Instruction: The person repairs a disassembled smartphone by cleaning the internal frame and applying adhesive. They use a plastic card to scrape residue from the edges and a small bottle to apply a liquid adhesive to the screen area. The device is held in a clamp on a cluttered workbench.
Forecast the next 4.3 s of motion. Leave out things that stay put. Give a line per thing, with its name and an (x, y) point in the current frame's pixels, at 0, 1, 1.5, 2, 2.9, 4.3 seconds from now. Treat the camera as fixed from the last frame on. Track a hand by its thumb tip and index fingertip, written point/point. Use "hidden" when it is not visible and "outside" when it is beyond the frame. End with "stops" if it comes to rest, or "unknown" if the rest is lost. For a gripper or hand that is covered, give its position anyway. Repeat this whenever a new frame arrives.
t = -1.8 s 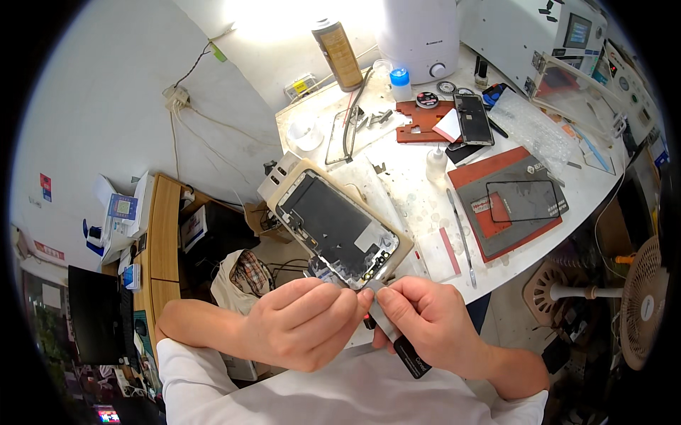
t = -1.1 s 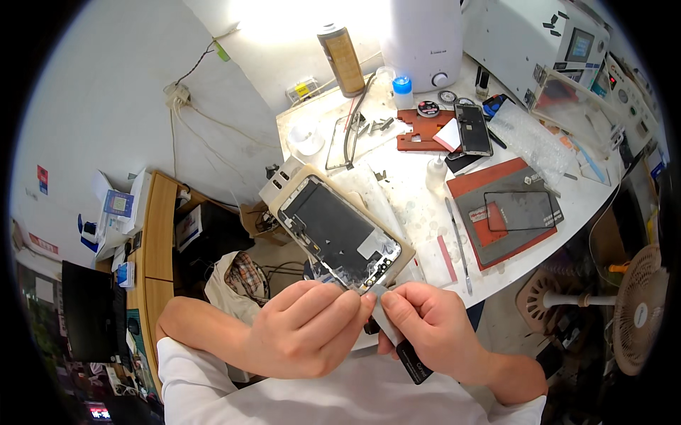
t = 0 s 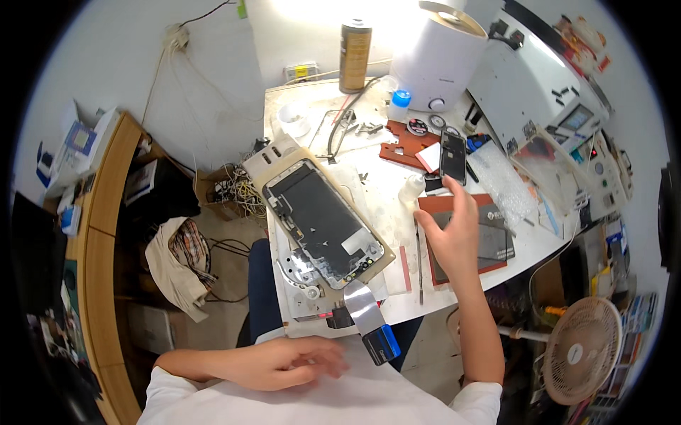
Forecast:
thin silver pry card with a black and blue end: (370, 322) (392, 329) (391, 326) (386, 327) (378, 337) (367, 336)
small translucent squeeze bottle: (411, 190) (401, 269) (451, 175) (419, 180) stops
left hand: (322, 370)/(344, 351) (382, 349)/(410, 351) (384, 351)/(411, 343) (375, 365)/(396, 367) (329, 326)/(349, 312) (330, 323)/(348, 311)
right hand: (421, 211)/(438, 193) (418, 264)/(401, 250) (441, 186)/(452, 166) (417, 270)/(411, 282) (367, 300)/(359, 315) (362, 303)/(355, 317)

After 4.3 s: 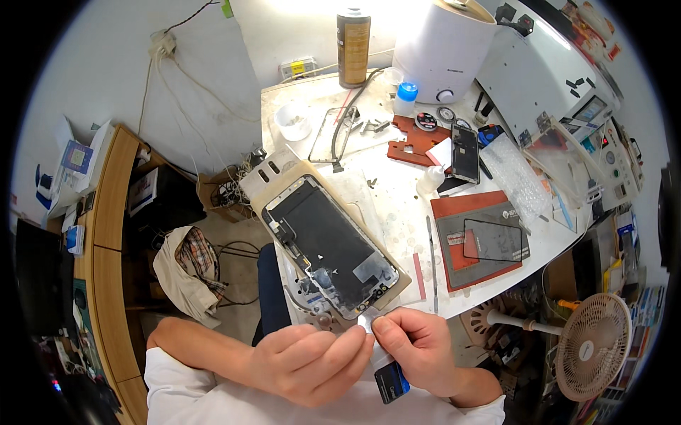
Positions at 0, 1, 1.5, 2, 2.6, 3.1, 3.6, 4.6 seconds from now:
thin silver pry card with a black and blue end: (382, 357) (387, 356) (390, 356) (392, 353) (395, 351) (393, 352) (398, 348) (415, 345)
left hand: (343, 348)/(361, 337) (348, 349)/(366, 338) (349, 347)/(368, 334) (351, 346)/(370, 333) (354, 346)/(374, 333) (352, 344)/(372, 331) (356, 345)/(377, 332) (367, 338)/(384, 329)
right hand: (375, 325)/(369, 337) (379, 321)/(370, 332) (379, 319)/(369, 332) (382, 316)/(373, 332) (382, 316)/(375, 330) (383, 314)/(373, 330) (386, 312)/(378, 329) (427, 191)/(451, 160)

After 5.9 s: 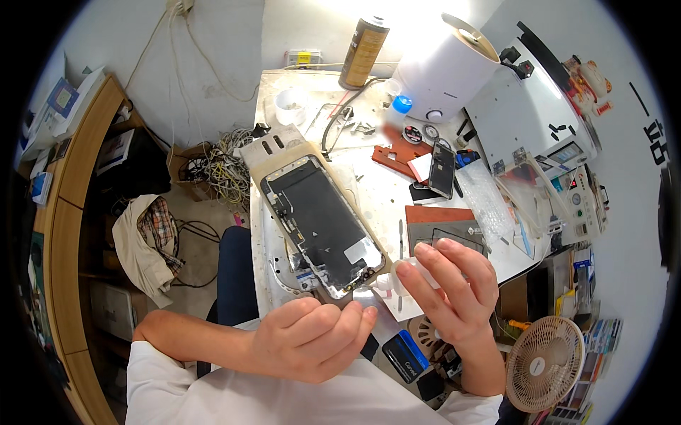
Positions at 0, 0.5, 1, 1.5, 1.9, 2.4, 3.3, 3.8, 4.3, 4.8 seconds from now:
small translucent squeeze bottle: (411, 276) (411, 184) stops
left hand: (348, 322)/(365, 311) (347, 320)/(366, 311) (339, 322)/(358, 314) (337, 324)/(355, 315) (338, 325)/(358, 315) (341, 326)/(361, 314) (332, 327)/(354, 314) (342, 325)/(358, 314) (344, 327)/(361, 312) (348, 327)/(368, 311)
right hand: (414, 274)/(403, 264) (402, 192)/(419, 175) (368, 304)/(360, 317) (364, 301)/(357, 315) (366, 301)/(357, 316) (368, 301)/(358, 315) (363, 303)/(354, 315) (368, 301)/(357, 312) (369, 297)/(363, 313) (374, 293)/(364, 306)

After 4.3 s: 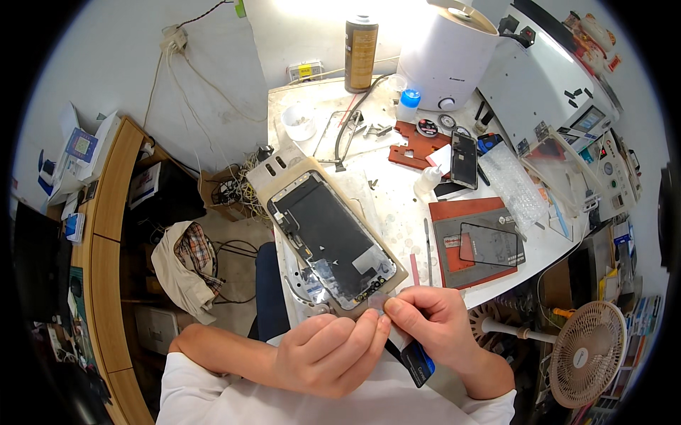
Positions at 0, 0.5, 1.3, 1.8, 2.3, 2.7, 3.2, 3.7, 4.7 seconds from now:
left hand: (363, 336)/(377, 321) (367, 336)/(384, 319) (356, 339)/(374, 322) (365, 335)/(381, 318) (347, 343)/(364, 325) (324, 314)/(331, 292) (333, 308)/(332, 296) (292, 279)/(287, 274) (336, 306)/(324, 311)
right hand: (388, 304)/(384, 320) (392, 300)/(385, 313) (385, 305)/(376, 320) (391, 300)/(385, 313) (383, 305)/(374, 315) (389, 301)/(383, 314) (390, 305)/(384, 318) (405, 257)/(404, 247) (357, 271)/(358, 260)

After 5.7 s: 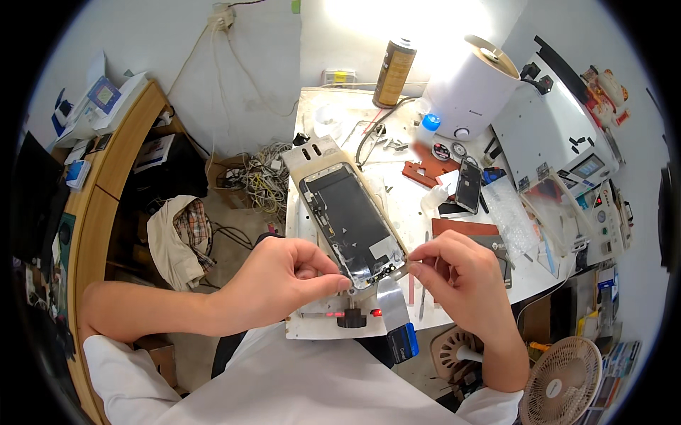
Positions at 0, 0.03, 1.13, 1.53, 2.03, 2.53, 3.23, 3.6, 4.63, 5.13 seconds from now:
thin silver pry card with a black and blue end: (396, 320) (396, 320) (406, 329) (404, 329) (394, 331) (388, 335) (390, 336) (388, 335) (395, 331) (396, 329)
left hand: (345, 284)/(331, 284) (345, 284)/(331, 286) (343, 293)/(331, 297) (328, 294)/(317, 295) (348, 303)/(354, 278) (342, 302)/(349, 284) (347, 302)/(347, 283) (348, 303)/(350, 284) (365, 326)/(369, 309) (354, 317)/(374, 307)
right hand: (415, 269)/(418, 261) (416, 271)/(419, 263) (391, 301)/(379, 316) (392, 297)/(374, 317) (388, 299)/(369, 317) (382, 304)/(364, 320) (380, 293)/(364, 324) (380, 296)/(364, 324) (385, 298)/(369, 319) (387, 295)/(371, 318)

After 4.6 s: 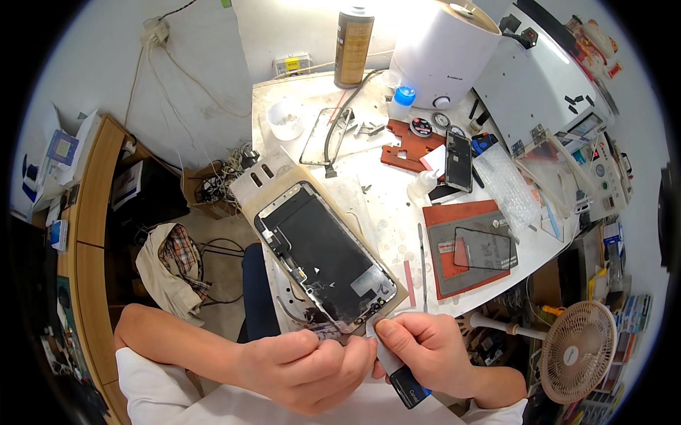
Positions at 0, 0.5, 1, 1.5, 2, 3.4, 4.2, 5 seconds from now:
thin silver pry card with a black and blue end: (395, 364) (394, 362) (395, 360) (395, 359) (398, 355) (397, 351) (398, 358) (400, 358)
small translucent squeeze bottle: (421, 186) (421, 186) (421, 186) (421, 186) (421, 186) (421, 186) (433, 286) (426, 296)
left hand: (363, 357)/(363, 343) (349, 350)/(368, 341) (373, 356)/(361, 343) (357, 345)/(364, 339) (359, 348)/(369, 337) (370, 357)/(385, 348) (363, 348)/(374, 344) (365, 349)/(376, 343)
right hand: (379, 326)/(367, 346) (381, 321)/(369, 344) (383, 320)/(366, 339) (379, 319)/(369, 332) (379, 320)/(369, 331) (434, 213)/(456, 189) (443, 277)/(420, 271) (434, 287)/(416, 279)

